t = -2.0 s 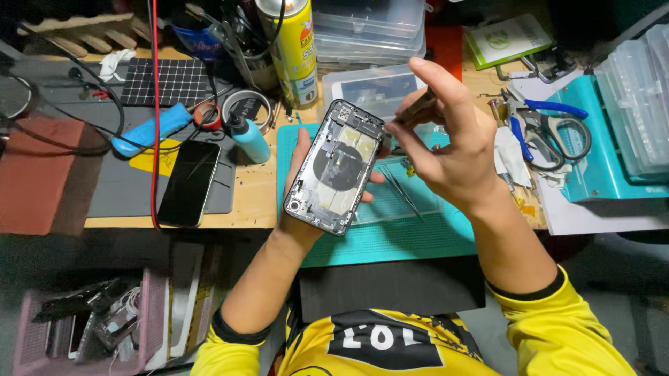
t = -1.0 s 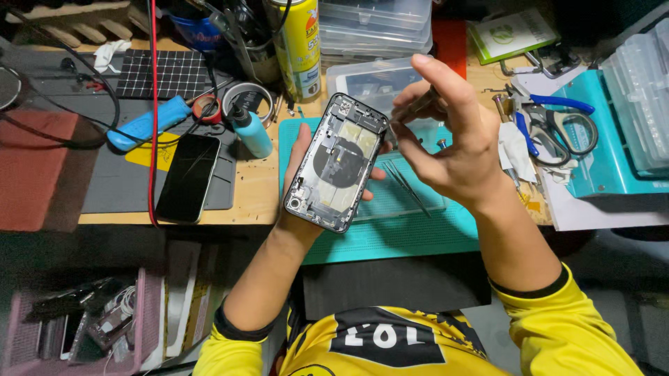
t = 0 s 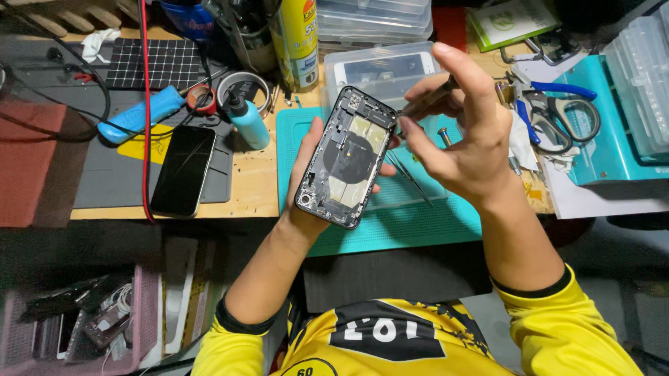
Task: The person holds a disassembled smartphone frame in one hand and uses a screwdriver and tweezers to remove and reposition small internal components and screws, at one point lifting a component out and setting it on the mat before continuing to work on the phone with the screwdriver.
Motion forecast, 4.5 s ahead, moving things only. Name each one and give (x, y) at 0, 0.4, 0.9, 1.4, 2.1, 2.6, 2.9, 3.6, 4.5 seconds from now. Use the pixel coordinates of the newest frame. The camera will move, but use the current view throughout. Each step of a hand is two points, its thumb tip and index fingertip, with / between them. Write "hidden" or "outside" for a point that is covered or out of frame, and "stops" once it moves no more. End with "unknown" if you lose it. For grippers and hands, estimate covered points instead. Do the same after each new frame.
disassembled smartphone frame: (346, 158) (340, 160) (340, 160) (346, 168) (337, 175) (337, 174) (338, 173) (340, 174) (342, 189)
precision screwdriver: (429, 99) (415, 100) (419, 93) (420, 116) (406, 117) (407, 117) (410, 115) (413, 116) (395, 112)
left hand: (312, 118)/(375, 119) (313, 124)/(370, 125) (311, 122)/(371, 124) (322, 132)/(377, 135) (314, 141)/(363, 142) (314, 139)/(365, 142) (315, 139)/(366, 141) (316, 139)/(369, 140) (322, 158)/(366, 163)
right hand: (402, 118)/(444, 53) (392, 116)/(428, 57) (394, 115)/(431, 49) (399, 132)/(435, 77) (382, 136)/(416, 75) (383, 136)/(420, 77) (386, 133)/(421, 74) (387, 136)/(425, 74) (379, 124)/(376, 112)

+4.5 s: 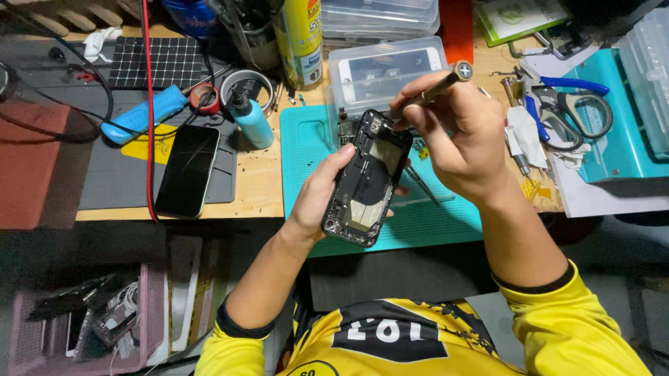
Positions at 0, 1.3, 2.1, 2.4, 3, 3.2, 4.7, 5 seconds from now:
disassembled smartphone frame: (367, 178) (335, 114) (356, 112) (331, 116) (322, 124) (317, 123) (305, 141) (305, 140)
precision screwdriver: (433, 91) (411, 97) (462, 137) (447, 152) (441, 160) (441, 160) hidden hidden
metal tweezers: (421, 185) (421, 185) (421, 185) (421, 185) (390, 199) (387, 197) (415, 175) (412, 192)
left hand: (347, 145)/(391, 150) (317, 136)/(344, 126) (367, 143)/(399, 119) (356, 144)/(368, 99) (348, 148)/(355, 109) (344, 147)/(351, 109) (334, 173)/(347, 128) (335, 175)/(349, 142)
right hand: (412, 105)/(409, 92) (407, 104)/(401, 117) (462, 144)/(468, 139) (445, 162)/(454, 158) (392, 206)/(406, 191) (389, 207)/(397, 192) (410, 167)/(410, 150) (403, 180)/(403, 164)

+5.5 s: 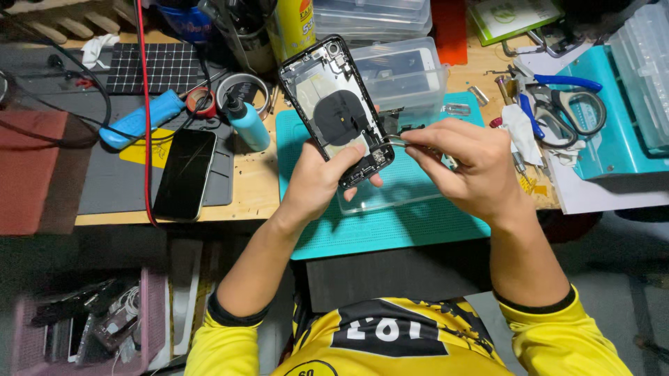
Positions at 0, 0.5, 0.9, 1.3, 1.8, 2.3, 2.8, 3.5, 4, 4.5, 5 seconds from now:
disassembled smartphone frame: (337, 111) (343, 114) (344, 113) (345, 113) (346, 113) (349, 114) (347, 114) (335, 105) (339, 106) (341, 105) (351, 101)
metal tweezers: (418, 145) (421, 150) (422, 148) (425, 149) (426, 150) (424, 149) (425, 148) (458, 117) (421, 152) (411, 149) (418, 144)
left hand: (363, 142)/(376, 115) (373, 161)/(382, 123) (376, 166)/(383, 123) (379, 167)/(386, 136) (376, 162)/(387, 129) (372, 150)/(384, 139) (370, 147)/(386, 129) (367, 131)/(383, 134) (354, 137)/(374, 153) (349, 136)/(382, 124) (352, 129)/(383, 120)
right hand: (412, 148)/(410, 135) (414, 151)/(407, 140) (415, 151)/(410, 139) (418, 151)/(413, 141) (420, 152)/(412, 140) (423, 153)/(418, 143) (421, 151)/(416, 142) (462, 124)/(466, 107) (425, 158)/(427, 142) (420, 157)/(423, 139) (429, 150)/(432, 132)

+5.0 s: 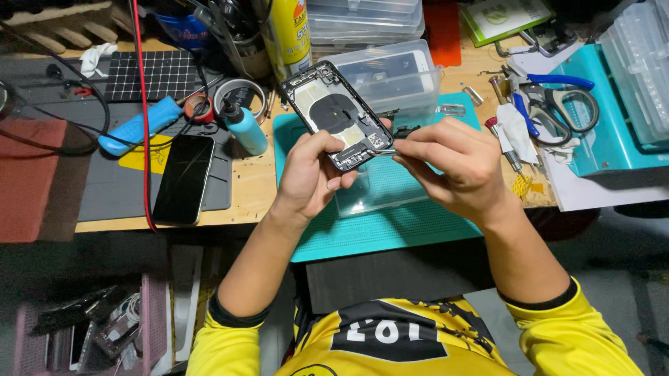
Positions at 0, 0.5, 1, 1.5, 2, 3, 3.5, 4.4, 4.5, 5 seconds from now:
metal tweezers: (392, 151) (395, 148) (399, 147) (399, 149) (398, 150) (412, 146) (408, 145) (401, 148) stops
left hand: (338, 139)/(363, 131) (341, 137)/(371, 123) (344, 136)/(372, 124) (344, 136)/(374, 121) (343, 138)/(372, 127) (347, 137)/(376, 123) (348, 136)/(374, 124) (345, 137)/(371, 132) stops
right hand: (400, 157)/(399, 142) (401, 153)/(401, 140) (406, 154)/(406, 139) (405, 155)/(405, 140) (404, 155)/(405, 141) (418, 152)/(417, 136) (416, 151)/(415, 135) (413, 153)/(409, 138) stops

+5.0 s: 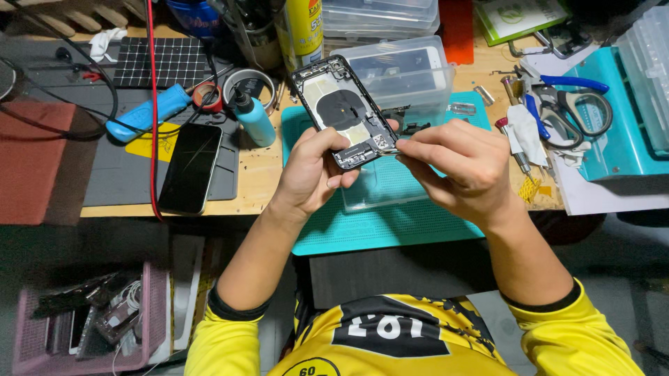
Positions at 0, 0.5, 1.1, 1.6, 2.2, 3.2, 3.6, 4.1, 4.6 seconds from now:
left hand: (343, 136)/(370, 133) (343, 138)/(369, 136) (343, 135)/(371, 127) (344, 134)/(374, 122) (348, 132)/(383, 119) (346, 133)/(380, 112) (346, 133)/(381, 118) stops

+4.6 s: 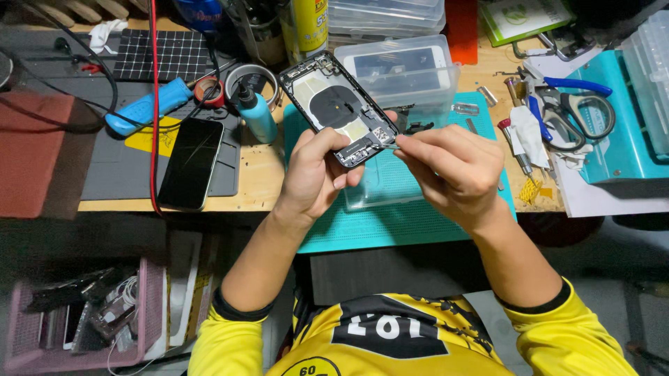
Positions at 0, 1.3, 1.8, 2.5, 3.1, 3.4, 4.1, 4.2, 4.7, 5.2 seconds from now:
disassembled smartphone frame: (339, 110) (324, 107) (324, 106) (330, 100) (340, 114) (339, 115) (341, 116) (339, 115) (335, 114) (331, 113)
metal tweezers: (393, 147) (386, 146) (387, 144) (406, 134) (386, 153) (385, 155) (385, 153) (384, 153) (385, 157) (380, 158)
left hand: (344, 135)/(372, 123) (339, 134)/(371, 116) (341, 133)/(369, 108) (343, 132)/(377, 106) (333, 135)/(370, 118) (335, 136)/(369, 126) (338, 138)/(371, 131) (336, 137)/(370, 129) (335, 139)/(365, 139) (332, 139)/(367, 124)
right hand: (397, 149)/(403, 140) (392, 146)/(395, 139) (392, 145)/(396, 139) (407, 140)/(415, 130) (397, 155)/(390, 139) (398, 157)/(393, 143) (398, 155)/(391, 143) (397, 156)/(392, 141) (400, 159)/(394, 145) (398, 161)/(388, 146)

